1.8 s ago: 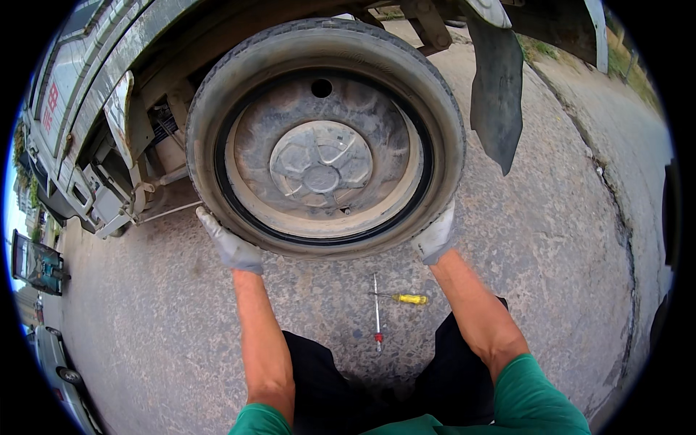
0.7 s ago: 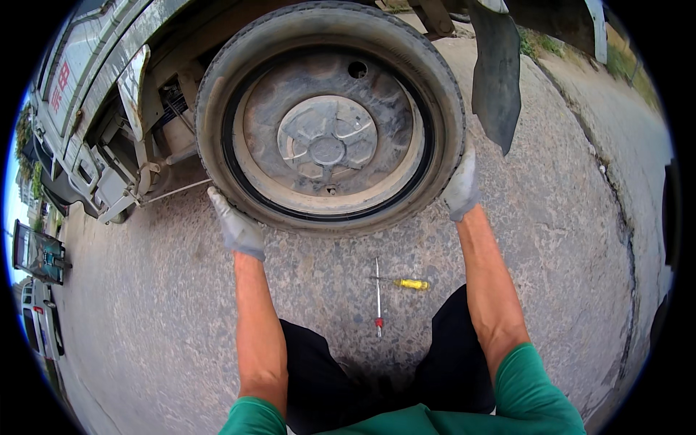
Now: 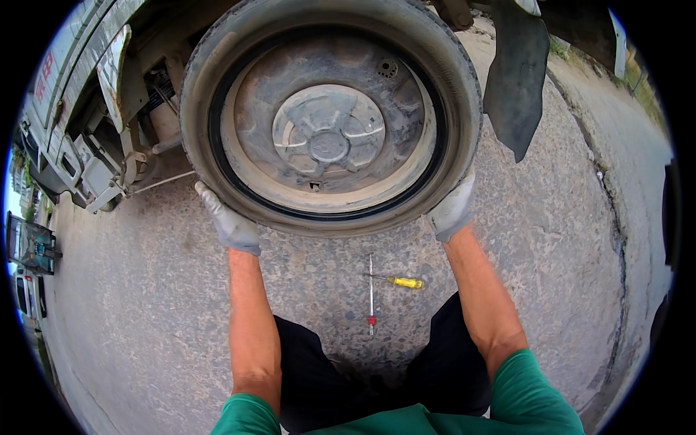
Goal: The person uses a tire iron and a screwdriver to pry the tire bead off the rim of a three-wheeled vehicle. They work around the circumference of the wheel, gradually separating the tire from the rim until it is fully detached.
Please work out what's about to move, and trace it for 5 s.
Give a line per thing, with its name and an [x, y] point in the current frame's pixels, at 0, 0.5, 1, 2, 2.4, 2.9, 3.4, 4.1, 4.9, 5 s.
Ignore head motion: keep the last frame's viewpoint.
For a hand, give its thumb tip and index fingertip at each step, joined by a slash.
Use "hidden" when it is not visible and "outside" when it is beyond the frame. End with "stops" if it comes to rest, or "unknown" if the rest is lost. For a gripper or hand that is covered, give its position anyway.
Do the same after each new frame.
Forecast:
wheel with black tire and gray steel rim: [329, 123] [334, 123] [333, 122] [342, 118] [339, 120] [348, 116] [344, 116] [341, 119] stops
left hand: [199, 189]/[208, 167] [198, 187]/[217, 167] [199, 188]/[214, 164] [200, 181]/[229, 156] [206, 173]/[236, 151] [207, 171]/[238, 149] [204, 176]/[232, 154] unknown
right hand: [460, 158]/[449, 142] [449, 173]/[427, 161] [486, 123]/[467, 105] [476, 144]/[469, 124] [455, 153]/[455, 133] [443, 167]/[451, 147] [469, 138]/[476, 111] [471, 146]/[454, 129] stops

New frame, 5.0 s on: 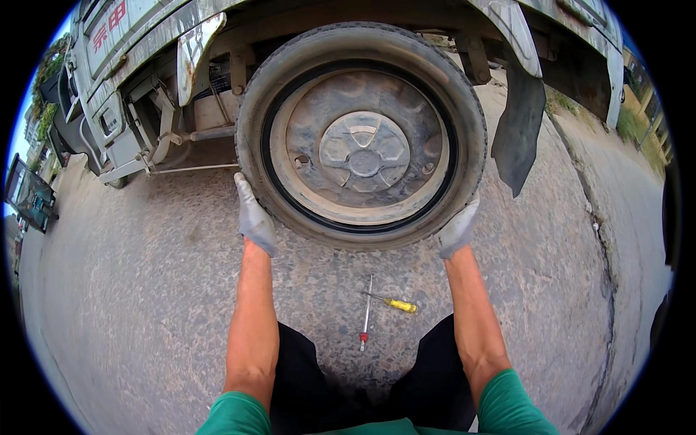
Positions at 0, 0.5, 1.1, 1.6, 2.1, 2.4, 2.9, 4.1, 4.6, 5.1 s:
left hand: [237, 178]/[253, 164] [236, 177]/[249, 164] [234, 178]/[249, 163] [234, 178]/[258, 165] [237, 178]/[263, 163] [237, 177]/[264, 164] [237, 177]/[266, 162] [239, 178]/[268, 165] [241, 178]/[267, 164] [231, 175]/[256, 161]
right hand: [471, 186]/[459, 171] [466, 192]/[451, 178] [466, 193]/[450, 179] [470, 193]/[450, 178] [470, 192]/[450, 176] [472, 193]/[453, 179] [472, 191]/[452, 177] [471, 186]/[450, 172] [471, 188]/[450, 174] [456, 201]/[434, 187]

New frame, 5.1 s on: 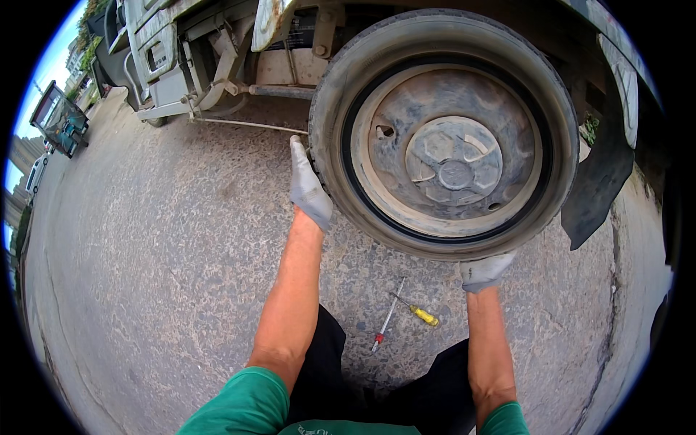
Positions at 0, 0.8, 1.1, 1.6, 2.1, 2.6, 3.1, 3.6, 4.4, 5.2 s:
left hand: [294, 140]/[324, 131] [306, 152]/[336, 143] [307, 155]/[337, 147] [304, 152]/[334, 142] [307, 152]/[336, 140] [323, 155]/[341, 144] [319, 150]/[337, 138] [300, 145]/[331, 134] [323, 159]/[339, 148] [329, 157]/[363, 149]
right hand: [515, 232]/[497, 210] [544, 216]/[531, 193] [544, 217]/[531, 195] [540, 223]/[525, 200] [501, 233]/[484, 213] [498, 231]/[474, 209] [538, 216]/[525, 194] [525, 223]/[508, 202] [491, 232]/[469, 211] [523, 222]/[526, 203]

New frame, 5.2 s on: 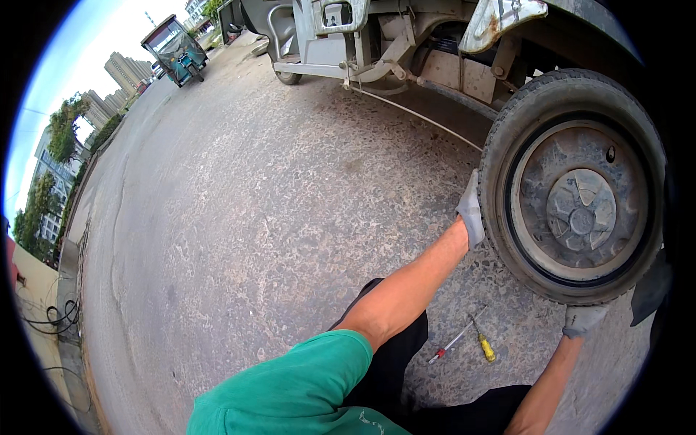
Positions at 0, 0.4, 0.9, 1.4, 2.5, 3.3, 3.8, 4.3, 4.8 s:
left hand: [476, 169]/[505, 173] [475, 167]/[504, 173] [479, 168]/[509, 174] [478, 171]/[509, 177] [470, 158]/[491, 158] [475, 154]/[491, 153] [469, 162]/[486, 164] [484, 173]/[502, 172] [475, 162]/[493, 162]
right hand: [601, 290]/[608, 274] [606, 286]/[603, 269] [579, 284]/[570, 266] [574, 283]/[569, 269] [607, 298]/[604, 275] [602, 302]/[597, 277] [594, 297]/[588, 275] [596, 297]/[590, 273] [581, 297]/[574, 276]

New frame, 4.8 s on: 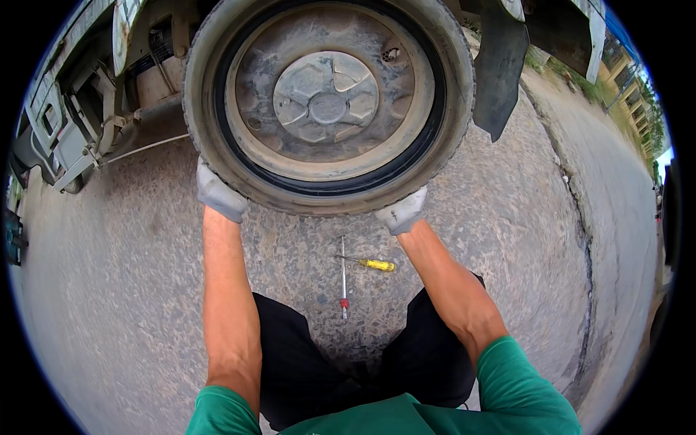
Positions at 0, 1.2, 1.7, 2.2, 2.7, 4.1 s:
left hand: [210, 144]/[226, 129] [211, 146]/[226, 133] [207, 146]/[224, 131] [209, 150]/[229, 136] [193, 140]/[211, 126] [252, 15]/outside
right hand: [414, 160]/[391, 149] [451, 136]/[426, 123] [440, 145]/[420, 132] [432, 151]/[410, 139] [418, 159]/[391, 149] [415, 157]/[418, 172]

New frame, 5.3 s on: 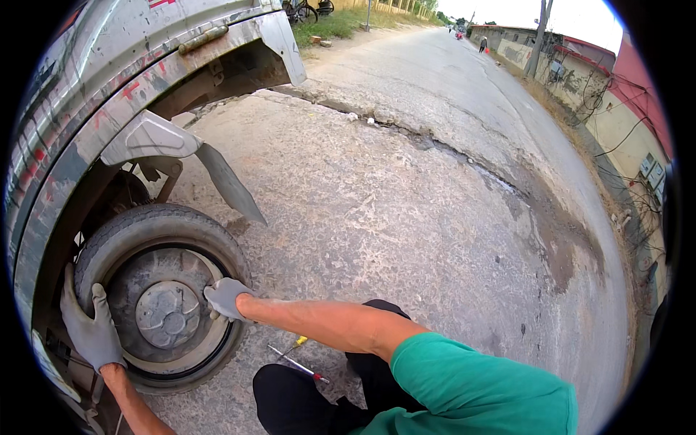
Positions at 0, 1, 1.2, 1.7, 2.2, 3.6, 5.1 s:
left hand: [92, 284]/[66, 266] [91, 284]/[66, 269] [90, 284]/[63, 267] [102, 282]/[69, 264] [103, 280]/[70, 262] [115, 286]/[83, 272] [137, 246]/[121, 242]
right hand: [206, 290]/[211, 304] [205, 290]/[217, 291] [201, 290]/[213, 289] [214, 289]/[221, 289] [218, 289]/[224, 287] [227, 296]/[230, 292] [214, 302]/[228, 314]

